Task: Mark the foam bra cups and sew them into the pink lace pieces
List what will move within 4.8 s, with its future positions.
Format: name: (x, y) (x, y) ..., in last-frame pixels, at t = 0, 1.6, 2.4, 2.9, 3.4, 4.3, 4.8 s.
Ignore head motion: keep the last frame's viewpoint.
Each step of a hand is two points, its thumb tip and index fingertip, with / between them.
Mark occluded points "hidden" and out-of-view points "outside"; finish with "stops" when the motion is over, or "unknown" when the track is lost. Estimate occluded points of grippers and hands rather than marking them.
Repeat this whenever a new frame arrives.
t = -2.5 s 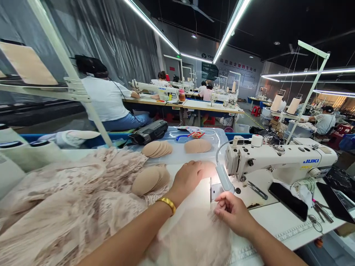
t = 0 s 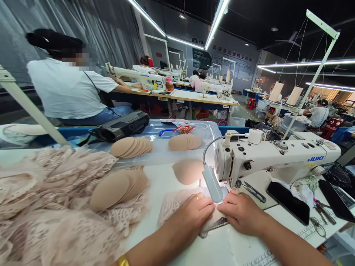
pink lace piece: (180, 205) (174, 226) (180, 241) (178, 246) outside (184, 264) (189, 250)
beige foam bra cup: (214, 216) (196, 239) (194, 252) (188, 252) outside outside outside
left hand: (208, 210)/(213, 219) (197, 242)/(203, 250) (195, 256)/(205, 254) outside/(159, 257) outside/(185, 244) (187, 265)/(197, 242) (194, 254)/(203, 237)

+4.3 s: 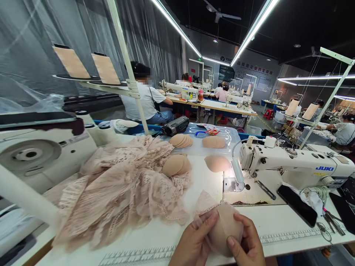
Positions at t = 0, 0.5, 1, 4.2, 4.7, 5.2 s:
pink lace piece: (214, 218) (217, 211) (235, 218) (235, 211) (236, 200) (236, 198)
beige foam bra cup: (225, 229) (226, 226) (234, 212) (238, 201) (237, 193) (237, 192)
left hand: (219, 212)/(223, 206) (224, 207)/(226, 205) (228, 243)/(228, 240) unknown
right hand: (230, 238)/(232, 219) (231, 238)/(232, 215) (238, 207)/(233, 212) (250, 199)/(249, 203) (252, 191)/(249, 197) (252, 189)/(246, 187)

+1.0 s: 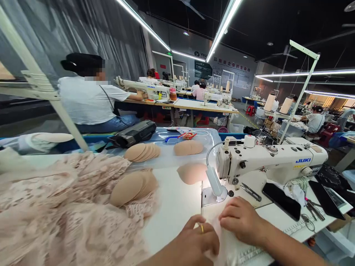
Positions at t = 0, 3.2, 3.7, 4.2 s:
pink lace piece: (219, 236) (221, 225) (220, 214) (219, 211)
beige foam bra cup: (217, 229) (223, 212) (221, 205) (220, 204)
right hand: (222, 222)/(217, 230) (236, 206)/(235, 212) (237, 198)/(234, 206) (237, 195)/(231, 195)

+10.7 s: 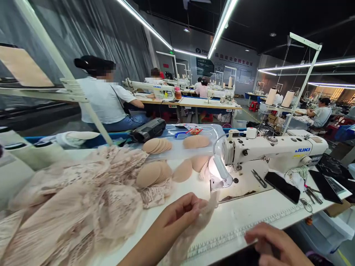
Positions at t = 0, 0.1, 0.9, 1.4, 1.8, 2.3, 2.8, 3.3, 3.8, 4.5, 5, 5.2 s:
pink lace piece: (194, 225) (206, 232) (196, 234) (201, 222) (203, 222) (200, 242) (199, 190) (204, 198) (205, 198) (211, 195) (213, 194) (214, 194)
beige foam bra cup: hidden hidden hidden (154, 173) (178, 189) (190, 226) (202, 202) (214, 197) (216, 197) (220, 195) stops
left hand: (201, 206)/(193, 219) (197, 215)/(188, 226) (199, 212)/(196, 218) (159, 174)/(158, 173) (167, 176)/(164, 178) (209, 214)/(214, 199) (191, 205)/(195, 209) (207, 198)/(208, 206) (209, 198)/(215, 201) (217, 190)/(220, 195) (218, 189)/(222, 194) (217, 186)/(220, 192)

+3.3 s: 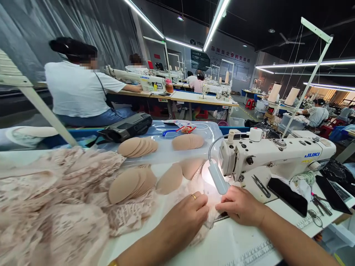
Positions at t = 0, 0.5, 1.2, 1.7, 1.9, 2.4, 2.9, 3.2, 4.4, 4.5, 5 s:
pink lace piece: (197, 211) (199, 211) (206, 207) (208, 206) (210, 206) (208, 200) (186, 241) (197, 239) (201, 240) (201, 239) (204, 236)
beige foam bra cup: (210, 209) (212, 210) (217, 207) (218, 205) (218, 204) (214, 199) (192, 250) (198, 255) (207, 247) (207, 246) (210, 244)
left hand: (201, 211)/(202, 221) (204, 212)/(211, 214) (213, 202)/(218, 207) (215, 200)/(219, 204) (214, 196)/(217, 203) (205, 195)/(213, 197) (185, 236)/(182, 231) (184, 225)/(193, 221) (199, 225)/(200, 216) (200, 223)/(201, 215) (205, 219)/(202, 207)
right hand: (226, 205)/(218, 211) (227, 208)/(219, 215) (228, 204)/(226, 207) (229, 200)/(230, 205) (229, 200)/(231, 206) (224, 199)/(222, 200) (202, 262)/(206, 228) outside/(214, 218) (221, 238)/(220, 217) (222, 236)/(221, 214) (221, 236)/(224, 210)

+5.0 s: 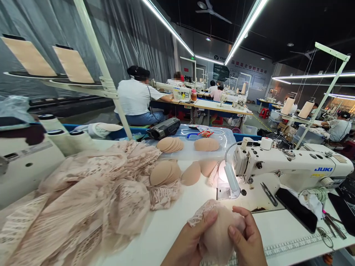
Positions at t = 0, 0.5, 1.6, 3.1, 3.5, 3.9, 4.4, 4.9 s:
pink lace piece: (215, 225) (230, 224) (224, 221) (230, 217) (231, 211) (233, 204) (232, 201) (224, 186)
beige foam bra cup: (220, 233) (230, 217) (229, 207) (231, 206) (231, 203) (233, 200) (232, 198) hidden
right hand: (230, 229)/(233, 209) (238, 216)/(233, 214) (237, 202)/(233, 203) (241, 216)/(238, 221) (243, 209)/(237, 212) (247, 200)/(238, 197) (246, 197)/(238, 195) (232, 213)/(228, 197)

